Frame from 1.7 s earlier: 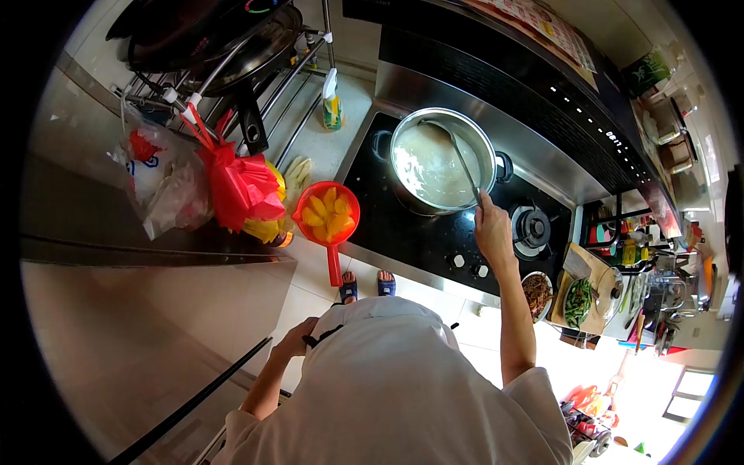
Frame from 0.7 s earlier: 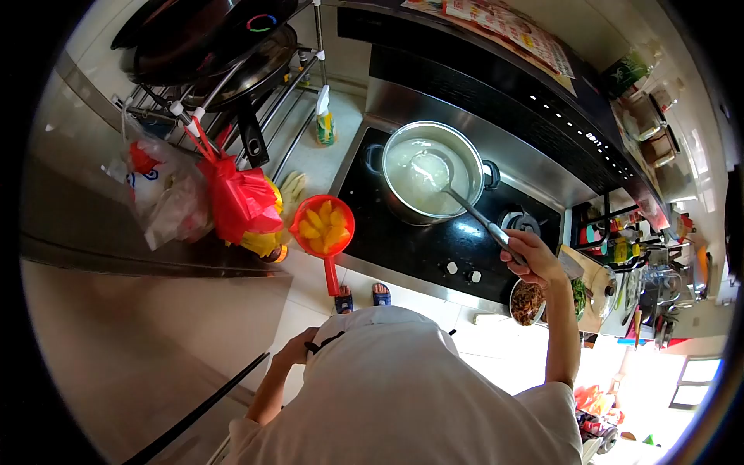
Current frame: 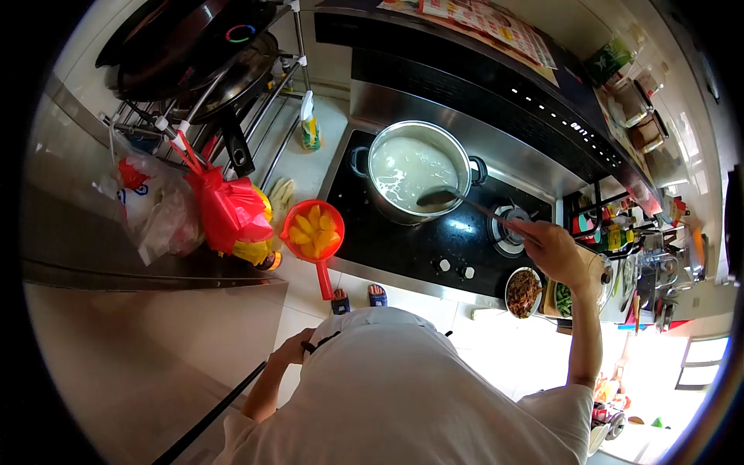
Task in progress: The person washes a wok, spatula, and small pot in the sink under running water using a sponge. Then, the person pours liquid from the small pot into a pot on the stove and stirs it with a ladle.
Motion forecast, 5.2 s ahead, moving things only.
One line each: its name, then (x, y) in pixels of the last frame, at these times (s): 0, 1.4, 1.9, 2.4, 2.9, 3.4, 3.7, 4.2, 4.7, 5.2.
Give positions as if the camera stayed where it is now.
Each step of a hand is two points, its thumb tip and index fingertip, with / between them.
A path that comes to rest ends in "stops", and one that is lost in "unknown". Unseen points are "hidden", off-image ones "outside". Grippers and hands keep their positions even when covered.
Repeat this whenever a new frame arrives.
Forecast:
long metal ladle: (473, 206) (468, 174) (438, 205) (441, 184) (464, 177) (475, 211) (448, 196) (446, 165) (467, 187) (428, 193)
right hand: (528, 237)/(516, 223) (501, 187)/(501, 186) (479, 205)/(479, 213) (473, 219)/(469, 214) (499, 227)/(500, 209) (528, 234)/(512, 219) (497, 232)/(484, 215) (482, 203)/(470, 181) (501, 197)/(502, 189) (458, 217)/(457, 222)

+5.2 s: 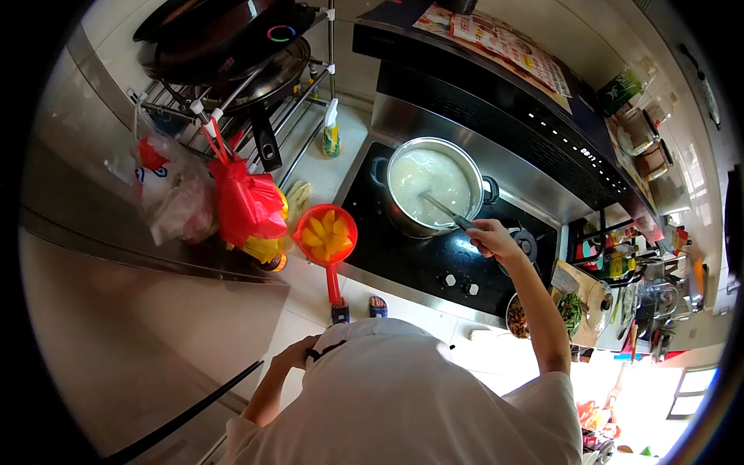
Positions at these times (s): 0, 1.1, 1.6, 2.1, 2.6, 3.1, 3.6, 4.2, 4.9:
long metal ladle: (442, 207) (481, 199) (454, 212) (452, 209) (452, 209) (452, 209) (452, 209) (451, 206) (483, 233)
left hand: (317, 370)/(324, 338) (314, 364)/(322, 338) (314, 369)/(322, 343) (301, 368)/(310, 347) (298, 370)/(308, 348) (340, 387)/(349, 360) (370, 399)/(371, 372) (371, 387)/(373, 360) (339, 384)/(340, 360)
right hand: (469, 232)/(468, 236) (508, 249)/(510, 228) (502, 252)/(496, 247) (448, 279)/(449, 278) (448, 276)/(449, 277) (448, 278)/(448, 278) (449, 282)/(449, 279) (475, 256)/(479, 239) (521, 266)/(520, 261)

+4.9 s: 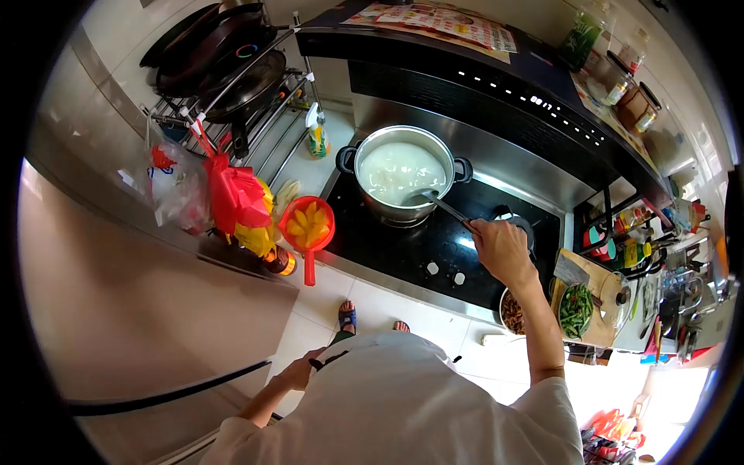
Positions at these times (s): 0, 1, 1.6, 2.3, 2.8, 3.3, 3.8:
long metal ladle: (446, 208) (409, 182) (435, 206) (414, 189) (424, 165) (453, 181) (446, 195)
right hand: (477, 233)/(477, 228) (428, 213)/(424, 197) (477, 226)/(473, 223) (448, 210)/(439, 198) (452, 190)/(444, 175) (487, 193)/(482, 189) (492, 199)/(479, 190)

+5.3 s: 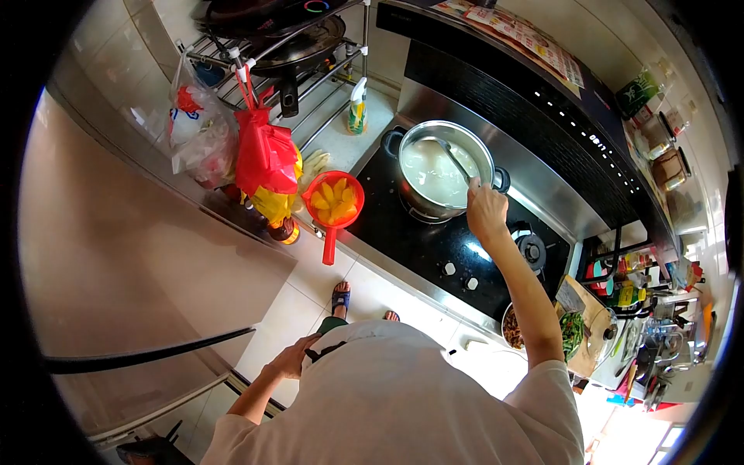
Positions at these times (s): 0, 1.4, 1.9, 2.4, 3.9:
long metal ladle: (458, 166) (482, 206) (466, 167) (482, 166) (455, 185)
right hand: (475, 195)/(480, 182) (521, 229)/(519, 226) (489, 203)/(490, 196) (508, 196)/(506, 194) (479, 208)/(475, 216)

